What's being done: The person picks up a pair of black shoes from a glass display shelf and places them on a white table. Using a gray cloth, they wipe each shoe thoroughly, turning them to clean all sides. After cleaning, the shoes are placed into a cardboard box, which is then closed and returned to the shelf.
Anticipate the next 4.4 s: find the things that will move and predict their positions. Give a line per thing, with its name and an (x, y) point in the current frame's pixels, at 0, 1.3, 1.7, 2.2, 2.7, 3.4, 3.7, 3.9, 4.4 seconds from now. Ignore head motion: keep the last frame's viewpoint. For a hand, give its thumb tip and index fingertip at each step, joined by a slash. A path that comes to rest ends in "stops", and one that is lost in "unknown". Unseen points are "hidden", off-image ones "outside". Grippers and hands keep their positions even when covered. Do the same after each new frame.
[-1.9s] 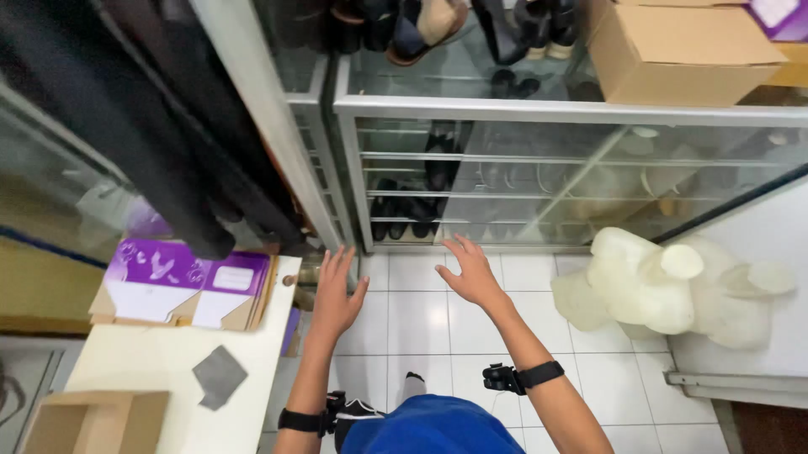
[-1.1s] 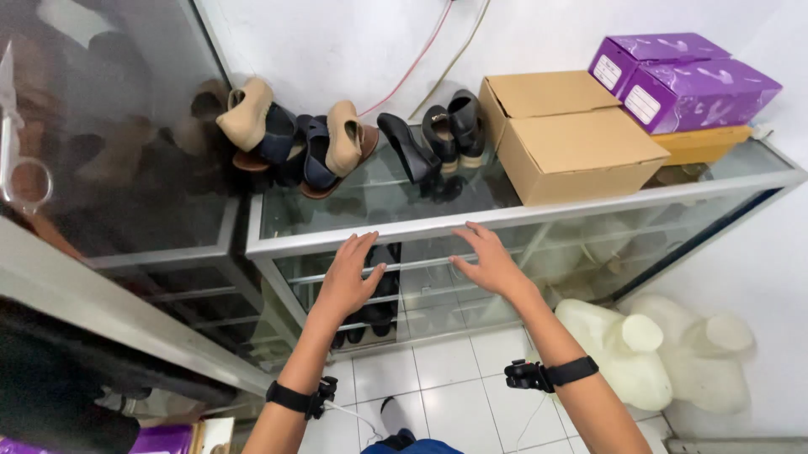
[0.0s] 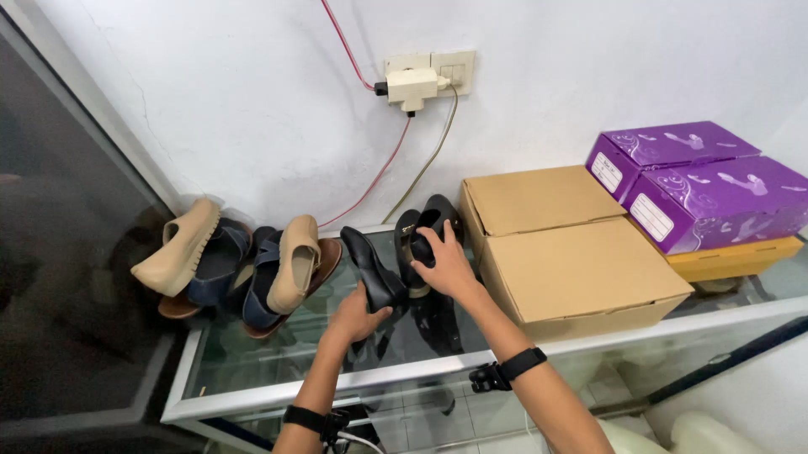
black leather shoe: (374, 269) (365, 264) (323, 315) outside outside hidden hidden outside hidden
black leather shoe: (434, 228) (410, 257) (369, 298) outside outside hidden hidden outside outside
left hand: (389, 311)/(360, 279) (388, 308)/(372, 300) (363, 367)/(347, 357) outside outside unknown
right hand: (414, 265)/(420, 227) (413, 303)/(439, 287) (377, 361)/(395, 350) outside outside unknown

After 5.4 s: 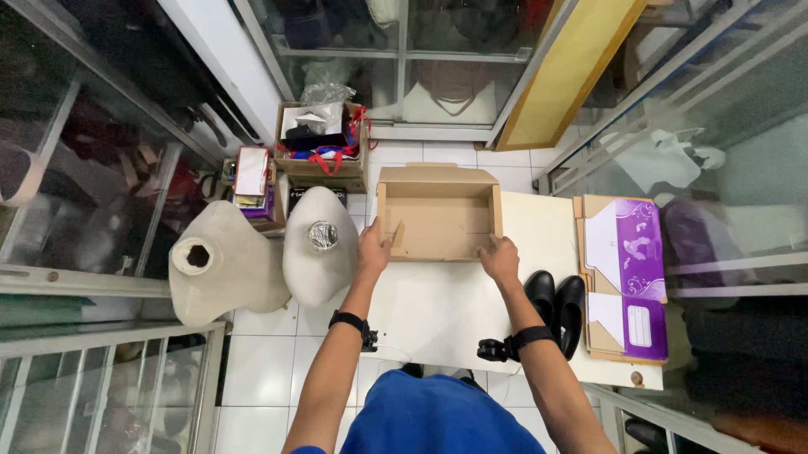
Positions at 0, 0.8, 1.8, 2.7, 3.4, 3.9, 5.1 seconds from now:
black leather shoe: (539, 299) (539, 299) (549, 271) (513, 263) (469, 271) (452, 278) (442, 280)
black leather shoe: (569, 314) (569, 314) (590, 272) (562, 243) stops
open cardboard box: (438, 214) (432, 192) stops
gray cloth: (563, 284) (563, 284) (563, 284) (558, 277) (502, 257) (477, 271) (467, 274)
left hand: (388, 240)/(377, 215) (415, 233)/(410, 212) (530, 302)/(526, 292) (497, 286)/(485, 262) (456, 278)/(436, 249) (458, 286)/(441, 265) (412, 293)/(421, 271)
right hand: (478, 250)/(491, 235) (498, 256)/(513, 241) (576, 306)/(583, 299) (542, 306)/(549, 271) (509, 259)/(506, 254) (469, 279)/(485, 256) (465, 298)/(460, 275)

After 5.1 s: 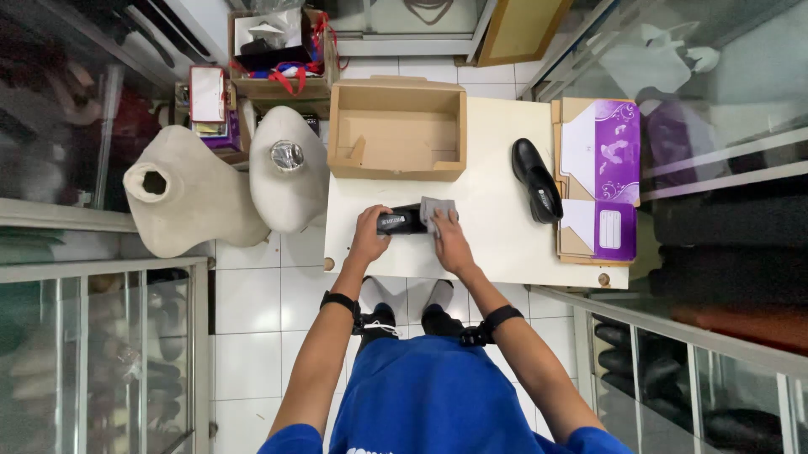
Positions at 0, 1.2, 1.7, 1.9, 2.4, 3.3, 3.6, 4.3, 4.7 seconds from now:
black leather shoe: (409, 219) (411, 223) (412, 220) (419, 220) (412, 220) (415, 216) (412, 218) (431, 225) (430, 205)
gray cloth: (438, 212) (441, 217) (433, 214) (458, 214) (438, 214) (451, 205) (452, 208) (446, 217) (437, 199)
left hand: (380, 235)/(389, 211) (391, 219)/(395, 210) (409, 231)/(402, 204) (409, 232)/(399, 205) (409, 231)/(399, 205) (401, 237)/(398, 206) (404, 238)/(387, 211) (430, 238)/(419, 189) (439, 215)/(433, 170)
right hand: (437, 237)/(431, 214) (430, 244)/(424, 219) (423, 239)/(417, 212) (448, 234)/(449, 209) (431, 237)/(425, 214) (444, 220)/(444, 204) (445, 219)/(448, 205) (444, 225)/(441, 210) (436, 210)/(436, 188)

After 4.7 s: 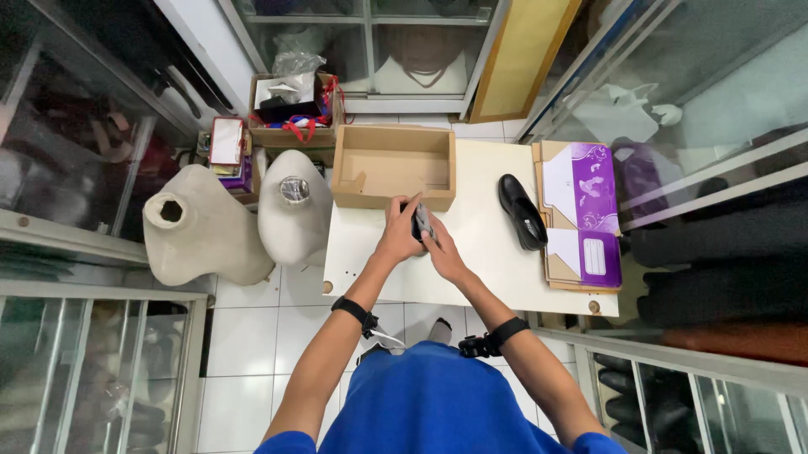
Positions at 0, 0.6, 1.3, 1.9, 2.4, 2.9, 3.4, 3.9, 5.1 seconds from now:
black leather shoe: (418, 227) (419, 233) (425, 232) (430, 225) (442, 218) (432, 238) (426, 229) (416, 237) (416, 240)
gray cloth: (424, 221) (428, 212) (424, 202) (433, 203) (465, 207) (480, 231) (465, 232) (426, 221) (420, 212)
left hand: (426, 236)/(420, 194) (421, 222)/(414, 192) (426, 219)/(418, 196) (433, 226)/(423, 197) (424, 248)/(420, 216) (406, 243)/(397, 226) (411, 215)/(399, 201) (408, 223)/(399, 209) (413, 231)/(405, 213)
right hand: (423, 231)/(423, 211) (432, 223)/(428, 205) (431, 216)/(428, 201) (442, 212)/(433, 204) (449, 219)/(458, 205) (473, 231)/(470, 230) (459, 235)/(458, 238) (423, 225)/(419, 215) (422, 222)/(415, 216)

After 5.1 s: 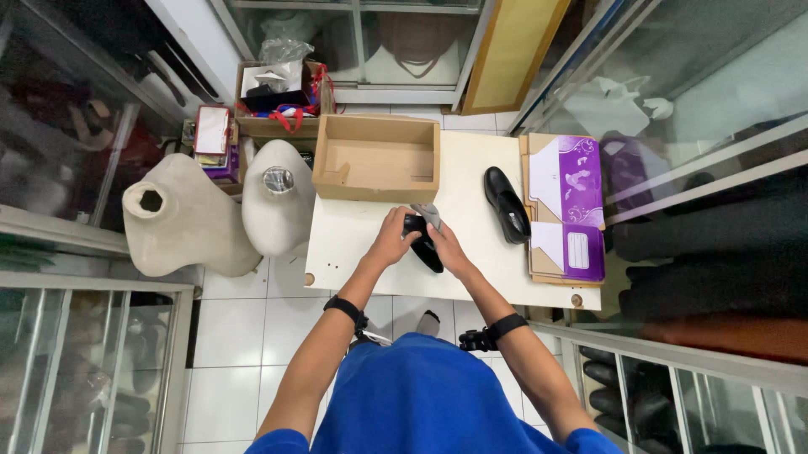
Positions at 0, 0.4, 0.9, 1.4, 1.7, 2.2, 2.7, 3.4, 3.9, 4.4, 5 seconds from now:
black leather shoe: (423, 242) (428, 236) (423, 224) (420, 225) (422, 221) (422, 216) (425, 218) (430, 219) (427, 225) stops
gray cloth: (428, 214) (443, 229) (432, 213) (424, 217) (418, 218) (442, 219) (446, 221) (448, 213) (439, 219) (393, 205) (409, 213)
left hand: (420, 233)/(413, 214) (413, 237)/(407, 205) (419, 244)/(410, 205) (421, 248)/(405, 214) (420, 242)/(408, 227) (422, 228)/(413, 210) (426, 229)/(414, 212) (434, 224)/(427, 209) (437, 235)/(427, 210) (398, 213)/(386, 219) (408, 225)/(401, 226)
right hand: (430, 224)/(422, 218) (439, 236)/(438, 223) (426, 230)/(431, 210) (427, 229)/(424, 209) (421, 230)/(420, 210) (439, 233)/(438, 222) (442, 234)/(442, 221) (449, 227)/(448, 214) (443, 233)/(451, 195) (430, 239)/(443, 206) (423, 236)/(427, 215)

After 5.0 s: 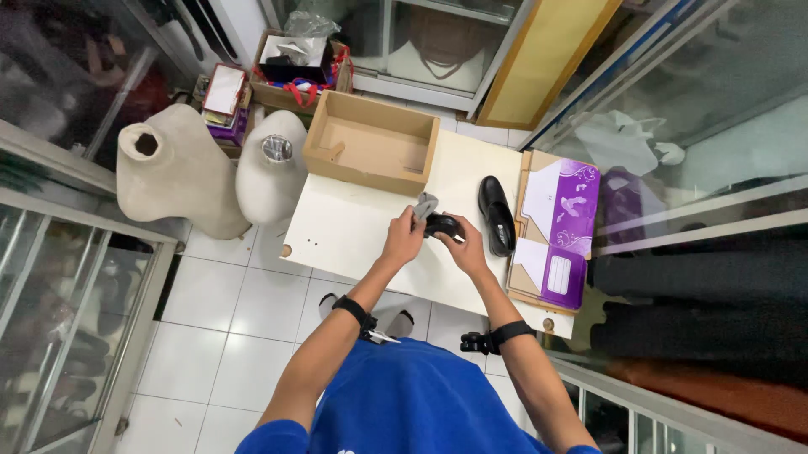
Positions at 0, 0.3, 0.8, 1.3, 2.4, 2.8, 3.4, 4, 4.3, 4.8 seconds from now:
black leather shoe: (442, 226) (448, 228) (438, 224) (433, 226) (425, 218) (437, 239) (436, 240) (439, 245) (443, 236) (445, 238)
gray cloth: (424, 208) (444, 209) (441, 214) (435, 225) (479, 243) (490, 261) (453, 252) (455, 264) (462, 253) (450, 254)
left hand: (421, 220)/(414, 220) (435, 221)/(430, 211) (427, 220)/(427, 212) (427, 243)/(436, 222) (398, 216)/(384, 210) (412, 246)/(409, 219) (425, 249)/(430, 223) (442, 254)/(444, 230) (445, 242)/(441, 219) (451, 244)/(446, 220)
right hand: (436, 233)/(443, 214) (435, 235)/(440, 221) (427, 236)/(441, 225) (425, 237)/(433, 224) (483, 237)/(487, 245) (498, 257)/(500, 253) (457, 262)/(449, 251) (453, 258)/(449, 262) (454, 248)/(463, 261) (450, 251)/(462, 260)

